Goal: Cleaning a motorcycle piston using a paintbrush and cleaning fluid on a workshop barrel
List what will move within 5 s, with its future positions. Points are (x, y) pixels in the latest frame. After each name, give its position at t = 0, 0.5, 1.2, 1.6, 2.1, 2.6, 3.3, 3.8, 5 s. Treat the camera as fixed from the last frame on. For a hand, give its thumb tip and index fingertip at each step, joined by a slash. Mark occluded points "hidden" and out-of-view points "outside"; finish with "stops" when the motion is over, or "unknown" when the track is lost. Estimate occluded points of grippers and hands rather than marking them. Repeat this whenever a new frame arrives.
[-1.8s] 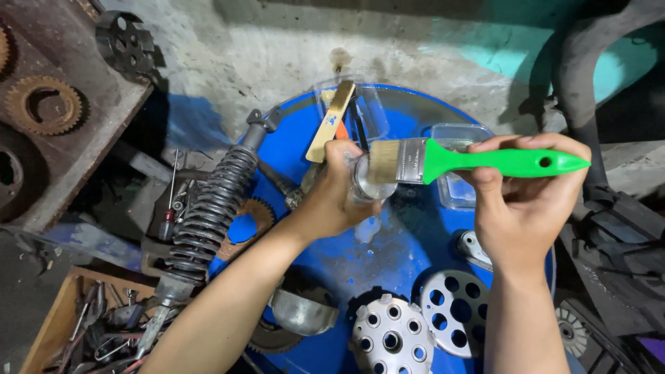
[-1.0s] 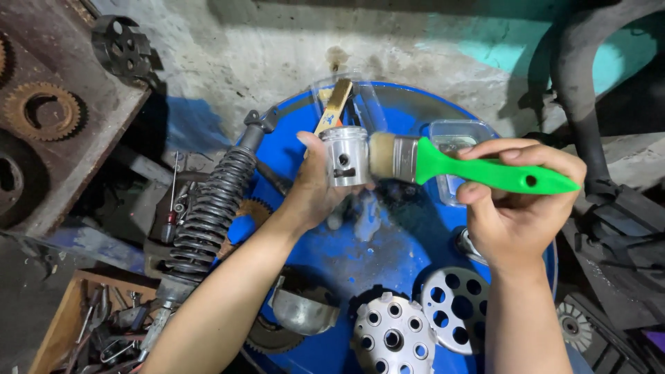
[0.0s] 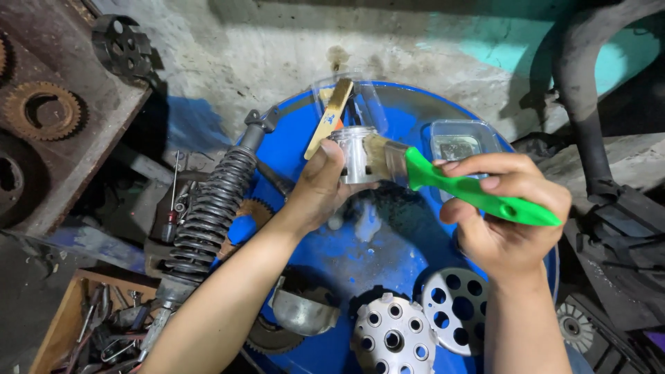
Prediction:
silver metal piston: (355, 156) (352, 162) (351, 156) (347, 161) (348, 155) (352, 157) (346, 158) (348, 160) (340, 159)
green-handled paintbrush: (456, 186) (454, 185) (433, 198) (457, 182) (453, 181) (451, 179) (456, 166) (473, 163) (452, 176)
left hand: (328, 143)/(376, 137) (337, 146)/(366, 125) (333, 146)/(346, 145) (347, 147)/(361, 129) (328, 143)/(357, 123) (321, 134)/(364, 128) (321, 155)/(364, 129) (379, 188)/(368, 131) (370, 176)/(359, 132)
right hand: (447, 193)/(497, 189) (450, 189)/(497, 183) (434, 214)/(469, 196) (467, 195)/(511, 175) (447, 189)/(486, 179) (459, 192)/(508, 176) (468, 169)/(511, 155) (490, 163)/(535, 156) (467, 177)/(507, 168)

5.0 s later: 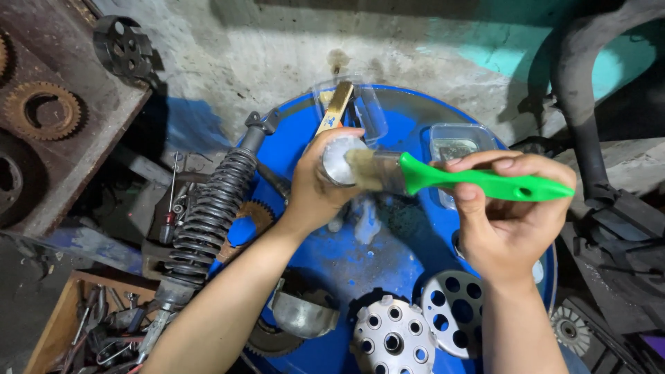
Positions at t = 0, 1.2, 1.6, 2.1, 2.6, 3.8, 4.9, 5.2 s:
silver metal piston: (342, 162) (349, 150) (351, 159) (353, 161) (354, 161) (353, 156) (352, 165) (353, 163)
green-handled paintbrush: (454, 180) (478, 164) (479, 159) (470, 159) (461, 163) (461, 162) (479, 155) (461, 165)
left hand: (372, 179)/(361, 136) (315, 139)/(367, 134) (313, 142)/(374, 158) (317, 145)/(382, 160) (326, 145)/(380, 152) (319, 146)/(365, 126) (311, 140)/(379, 146) (310, 139)/(378, 150)
right hand: (469, 181)/(509, 173) (498, 166)/(538, 157) (495, 162)/(540, 152) (492, 158)/(534, 150) (479, 163)/(519, 149) (478, 163)/(516, 151) (505, 153)/(541, 140) (485, 161)/(517, 149)

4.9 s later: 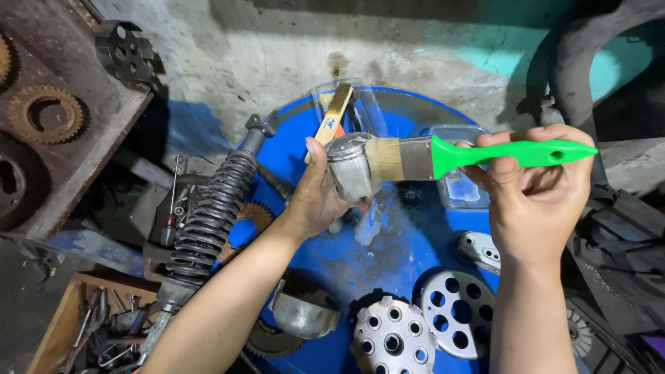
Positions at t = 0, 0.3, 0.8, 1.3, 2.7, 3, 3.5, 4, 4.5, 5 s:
silver metal piston: (351, 166) (352, 164) (361, 166) (358, 160) (355, 165) (365, 177) (364, 173) (361, 175) (363, 173) (355, 167)
green-handled paintbrush: (477, 156) (459, 165) (484, 155) (435, 196) (477, 169) (432, 180) (437, 205) (435, 207) (451, 207) (479, 188)
left hand: (310, 141)/(378, 147) (309, 141)/(377, 151) (326, 150)/(375, 146) (320, 146)/(378, 151) (383, 186)/(366, 146) (383, 196)/(372, 151) (390, 197)/(375, 145) (390, 195)/(378, 180) (387, 197)/(361, 154) (373, 195)/(361, 143)
right hand: (502, 153)/(538, 140) (482, 161)/(514, 149) (493, 154)/(539, 148) (435, 195)/(475, 188) (486, 169)/(531, 169) (433, 201)/(454, 201) (441, 222)/(452, 233) (439, 233)/(434, 237) (463, 233)/(476, 224) (493, 207)/(538, 200)

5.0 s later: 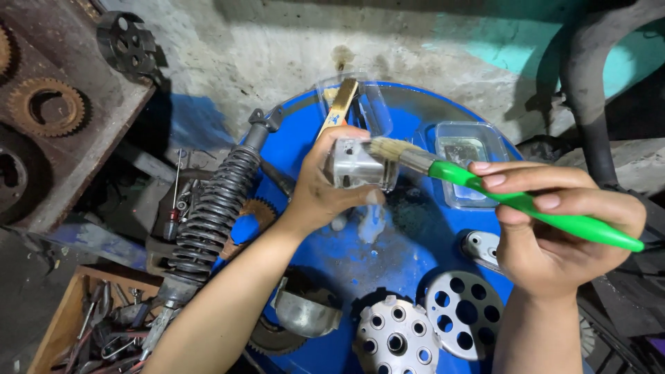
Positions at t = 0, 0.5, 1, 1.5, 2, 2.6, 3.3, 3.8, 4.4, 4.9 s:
silver metal piston: (361, 164) (353, 151) (353, 157) (355, 152) (356, 158) (354, 156) (363, 155) (362, 169) (362, 165) (359, 161)
green-handled paintbrush: (490, 188) (483, 179) (479, 167) (445, 200) (482, 171) (457, 190) (451, 195) (468, 193) (455, 193) (459, 188)
left hand: (379, 193)/(367, 140) (334, 143)/(363, 122) (306, 140)/(367, 126) (319, 143)/(362, 121) (318, 135)/(363, 123) (322, 134)/(360, 120) (344, 144)/(366, 132) (350, 147)/(377, 147) (332, 140)/(382, 151) (337, 135)/(378, 137)
right hand: (505, 207)/(553, 201) (506, 177)/(550, 168) (496, 158)/(547, 157) (454, 197)/(501, 209) (498, 160)/(548, 172) (470, 186)/(514, 191) (465, 194)/(504, 197) (487, 188)/(538, 190) (474, 184)/(515, 180) (475, 179)/(513, 176)

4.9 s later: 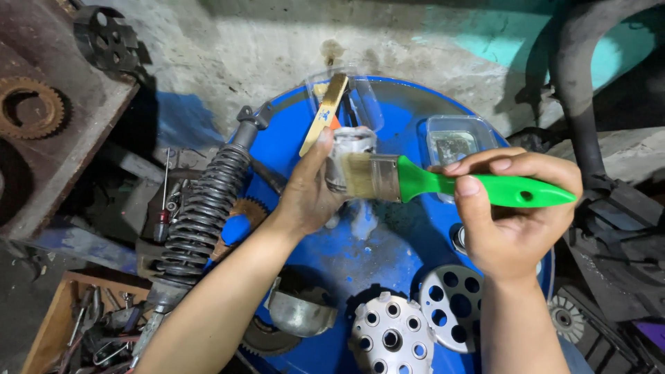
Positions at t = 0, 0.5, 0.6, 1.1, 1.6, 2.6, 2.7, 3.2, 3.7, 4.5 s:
green-handled paintbrush: (451, 184) (461, 182) (464, 182) (458, 184) (452, 177) (456, 174) (459, 172) (453, 170) (443, 170) (456, 167)
left hand: (327, 132)/(368, 133) (332, 136)/(368, 134) (334, 138)/(364, 134) (337, 139)/(364, 140) (330, 134)/(360, 131) (336, 139)/(364, 140) (336, 139)/(369, 139) (338, 138)/(384, 144) (334, 140)/(366, 143) (313, 126)/(365, 132)
right hand: (467, 175)/(505, 171) (478, 173)/(521, 171) (483, 173)/(527, 170) (473, 179)/(519, 173) (470, 170)/(507, 164) (479, 163)/(514, 154) (486, 161)/(518, 149) (480, 155)/(512, 141) (464, 160)/(493, 147) (481, 158)/(514, 145)

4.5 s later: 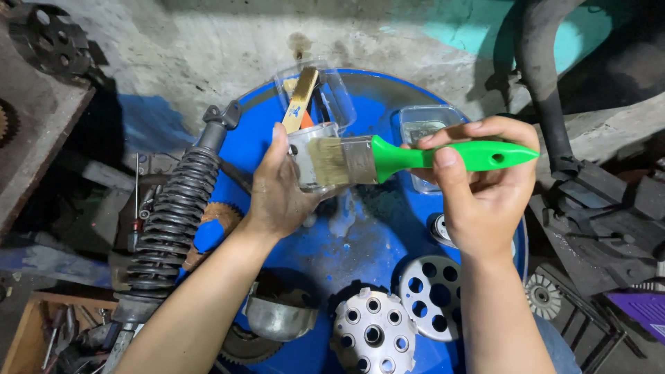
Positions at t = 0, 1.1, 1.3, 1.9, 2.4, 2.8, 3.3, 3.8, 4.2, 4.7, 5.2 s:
silver metal piston: (314, 156) (316, 155) (312, 151) (311, 153) (318, 157) (312, 153) (318, 156) (320, 154) (339, 160) (333, 154) (330, 151)
green-handled paintbrush: (421, 159) (417, 174) (418, 184) (423, 178) (416, 167) (418, 185) (419, 172) (419, 182) (448, 167) (435, 161) (429, 160)
left hand: (277, 124)/(333, 127) (282, 128)/(324, 123) (279, 127)/(319, 119) (280, 128)/(318, 119) (296, 136)/(322, 120) (283, 129)/(315, 120) (288, 131)/(322, 120) (291, 136)/(323, 120) (349, 185)/(334, 123) (339, 168)/(327, 112) (346, 163)/(335, 117)
right hand: (444, 149)/(476, 134) (425, 173)/(447, 172) (435, 182)/(471, 165) (437, 175)/(467, 165) (420, 165)/(440, 158) (422, 193)/(444, 189) (422, 163)/(422, 173) (420, 186)/(439, 184) (454, 159)/(494, 152) (434, 159)/(474, 147) (428, 159)/(462, 144)

